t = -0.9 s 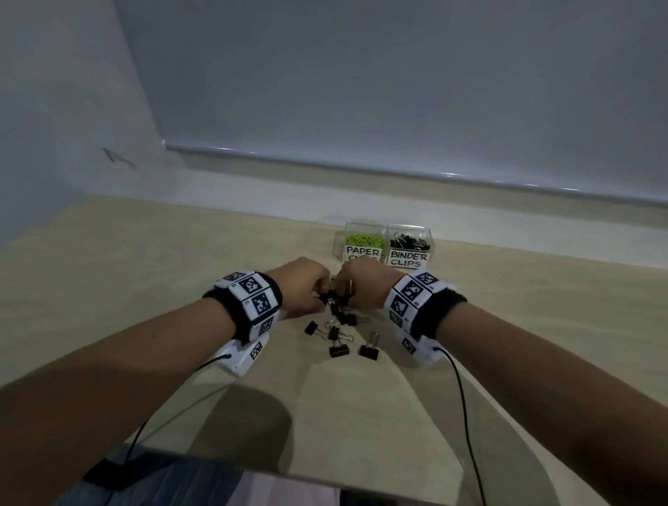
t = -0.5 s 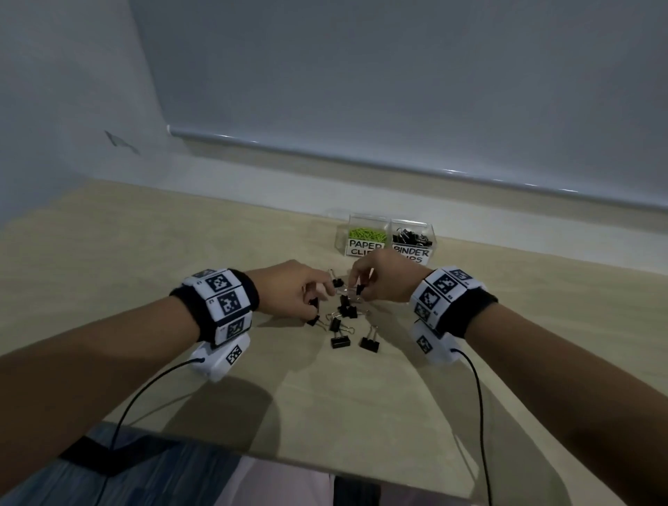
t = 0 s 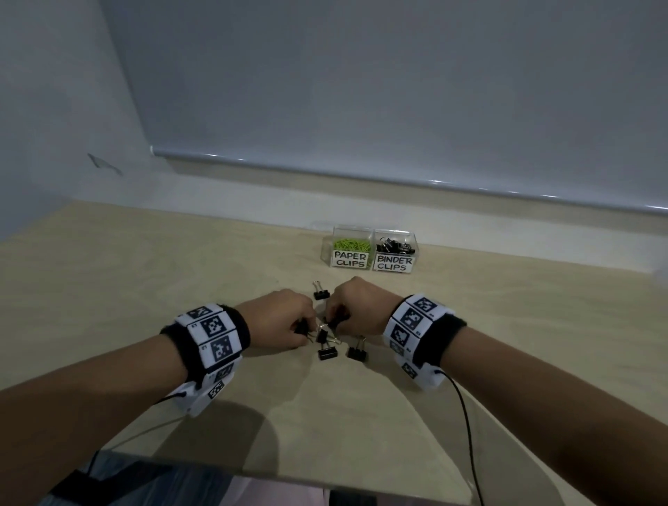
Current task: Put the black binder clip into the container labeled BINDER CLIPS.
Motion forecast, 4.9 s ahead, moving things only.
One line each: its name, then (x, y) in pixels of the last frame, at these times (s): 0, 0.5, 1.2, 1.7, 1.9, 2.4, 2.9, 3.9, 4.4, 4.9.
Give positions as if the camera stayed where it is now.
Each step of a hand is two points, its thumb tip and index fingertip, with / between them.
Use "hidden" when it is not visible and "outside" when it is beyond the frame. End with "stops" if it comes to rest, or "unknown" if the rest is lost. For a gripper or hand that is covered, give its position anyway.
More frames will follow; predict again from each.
black binder clip: (302, 327) (346, 249) hidden hidden hidden hidden hidden hidden hidden hidden
black binder clip: (340, 315) (384, 247) hidden hidden hidden hidden hidden hidden hidden hidden
black binder clip: (322, 294) (322, 294) (322, 294) (310, 294) (304, 317) (306, 322) hidden hidden hidden hidden
black binder clip: (338, 324) (338, 324) (338, 324) (338, 324) (338, 324) (344, 324) (403, 227) hidden hidden hidden
black binder clip: (323, 336) (323, 336) (323, 336) (323, 336) (323, 336) (323, 336) (323, 336) (332, 313) hidden hidden
black binder clip: (357, 354) (357, 354) (357, 354) (357, 354) (357, 354) (357, 354) (357, 354) (356, 354) (396, 250) (409, 241)
left hand: (309, 338)/(314, 331) (356, 257)/(357, 257) (342, 252)/(348, 251) (314, 304)/(311, 293) (310, 327)/(309, 313) (305, 336)/(311, 325) (395, 218)/(388, 214) (328, 329)/(339, 321) (335, 361)/(339, 356) (336, 324)/(335, 330)
right hand: (339, 327)/(332, 323) (393, 268)/(391, 260) (389, 255)/(380, 252) (346, 310)/(339, 308) (340, 311)/(336, 307) (342, 329)/(340, 328) (408, 229)/(409, 226) (362, 358)/(365, 346) (389, 265)/(395, 259) (410, 244)/(411, 234)

